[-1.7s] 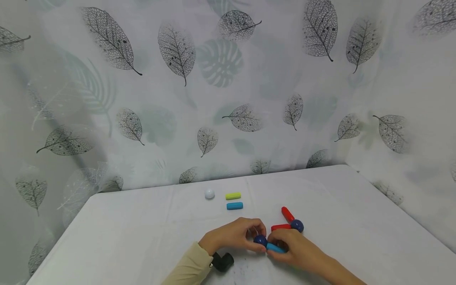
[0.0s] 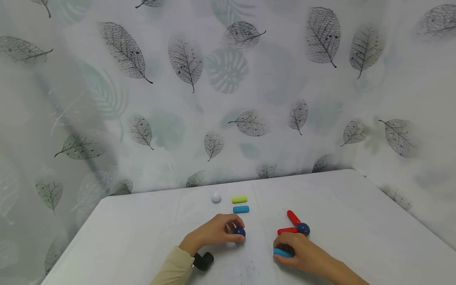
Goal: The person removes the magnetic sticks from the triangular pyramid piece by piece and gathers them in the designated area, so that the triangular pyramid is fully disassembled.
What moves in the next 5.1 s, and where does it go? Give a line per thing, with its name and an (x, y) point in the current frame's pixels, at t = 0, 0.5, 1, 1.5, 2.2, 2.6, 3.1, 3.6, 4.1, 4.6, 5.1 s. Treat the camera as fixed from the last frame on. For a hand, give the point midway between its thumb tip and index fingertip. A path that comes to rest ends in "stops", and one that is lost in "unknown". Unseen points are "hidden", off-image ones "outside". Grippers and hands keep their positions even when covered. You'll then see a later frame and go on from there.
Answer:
dark blue magnetic ball: (239, 233) (229, 222) (218, 211) stops
dark blue magnetic ball: (303, 230) (303, 230) (303, 230) (303, 230) (303, 228) (302, 228) (295, 231) (285, 238) (279, 244) (274, 248) (275, 247)
red magnetic stick: (294, 218) (294, 218) (294, 218) (294, 218) (293, 217) (291, 218) (279, 226) (268, 238) (262, 245) (259, 250) (257, 248)
red magnetic stick: (287, 230) (287, 230) (287, 230) (287, 230) (286, 232) (285, 233) (284, 244) (282, 258) (278, 265) stops
red magnetic stick: hidden hidden hidden hidden (303, 246) (301, 246) (305, 251) (302, 254) (295, 254) (288, 254) (289, 252)
light blue magnetic stick: (284, 253) (283, 253) (283, 253) (284, 255) (284, 256) (283, 258) (298, 273) (309, 281) stops
lime green magnetic ball: hidden hidden hidden hidden (304, 263) (303, 264) (316, 268) (320, 267) (316, 271) (313, 276) (314, 275)
left hand: (245, 235) (234, 223) (222, 211) (220, 209) (224, 205) (230, 207) (241, 216) (251, 227) (262, 245) (266, 251) (264, 248)
right hand: (275, 256) (275, 254) (275, 255) (274, 252) (294, 225) (295, 226) (289, 231) (281, 240) (274, 244) stops

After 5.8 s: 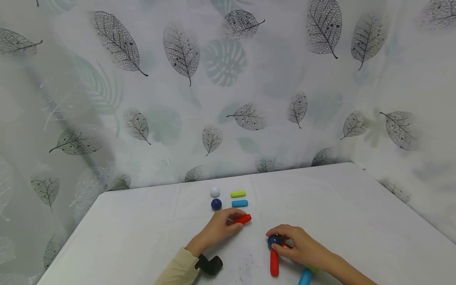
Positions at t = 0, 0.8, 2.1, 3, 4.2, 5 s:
dark blue magnetic ball: (274, 241) (273, 242) (271, 245) (265, 250) (260, 244) (237, 235)
red magnetic stick: (274, 263) (274, 263) (281, 265) (279, 267) (279, 249) (278, 248)
light blue magnetic stick: (306, 278) (305, 278) (312, 270) (307, 272) stops
left hand: (247, 221) (242, 216) (265, 234) (272, 250) (267, 247) (245, 237)
right hand: (270, 242) (269, 241) (280, 248) (273, 248) stops

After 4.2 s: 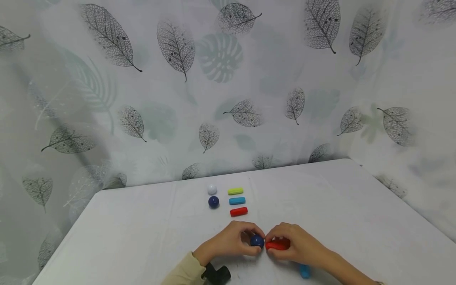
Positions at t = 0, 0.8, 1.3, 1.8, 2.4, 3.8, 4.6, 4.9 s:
dark blue magnetic ball: (257, 242) (235, 233) (218, 222) (215, 218) stops
red magnetic stick: (276, 246) (276, 246) (275, 245) (275, 245) (275, 242) (265, 247) (252, 239) (248, 238)
left hand: (265, 244) (242, 235) (225, 223) (221, 218) (223, 215) (262, 247) (254, 241) (249, 240)
right hand: (268, 248) (268, 247) (267, 247) (267, 247) (267, 244) (264, 249) (271, 244) (283, 240)

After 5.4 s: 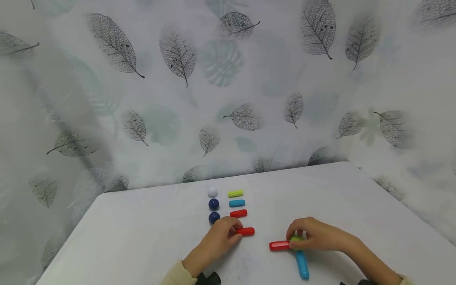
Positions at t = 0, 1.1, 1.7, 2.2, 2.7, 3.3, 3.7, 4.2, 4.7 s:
red magnetic stick: (280, 245) (267, 247) (257, 253) (255, 253) (247, 248) (244, 240) (244, 242) stops
light blue magnetic stick: (302, 264) (288, 266) (278, 271) (277, 272) (278, 272) (275, 271) (270, 271) (264, 268) (257, 253)
lime green magnetic ball: (296, 242) (284, 243) (273, 250) (271, 250) (271, 250) (271, 250) (271, 250) (271, 248) (270, 242)
left hand: (245, 234) (255, 238) (266, 255) (266, 253) (258, 249) (252, 243) (251, 244) (254, 239) (266, 252)
right hand: (290, 244) (278, 246) (268, 251) (266, 252) (267, 251) (266, 250) (268, 250) (270, 248) (270, 242)

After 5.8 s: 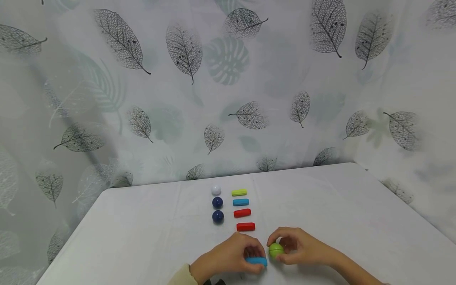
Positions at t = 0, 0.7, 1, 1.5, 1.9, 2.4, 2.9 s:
lime green magnetic ball: (276, 251) (275, 252) (274, 253) (270, 253) (267, 254) (264, 250) (249, 241)
left hand: (266, 263) (260, 262) (261, 262) (270, 252) (273, 257) (269, 252) (255, 242)

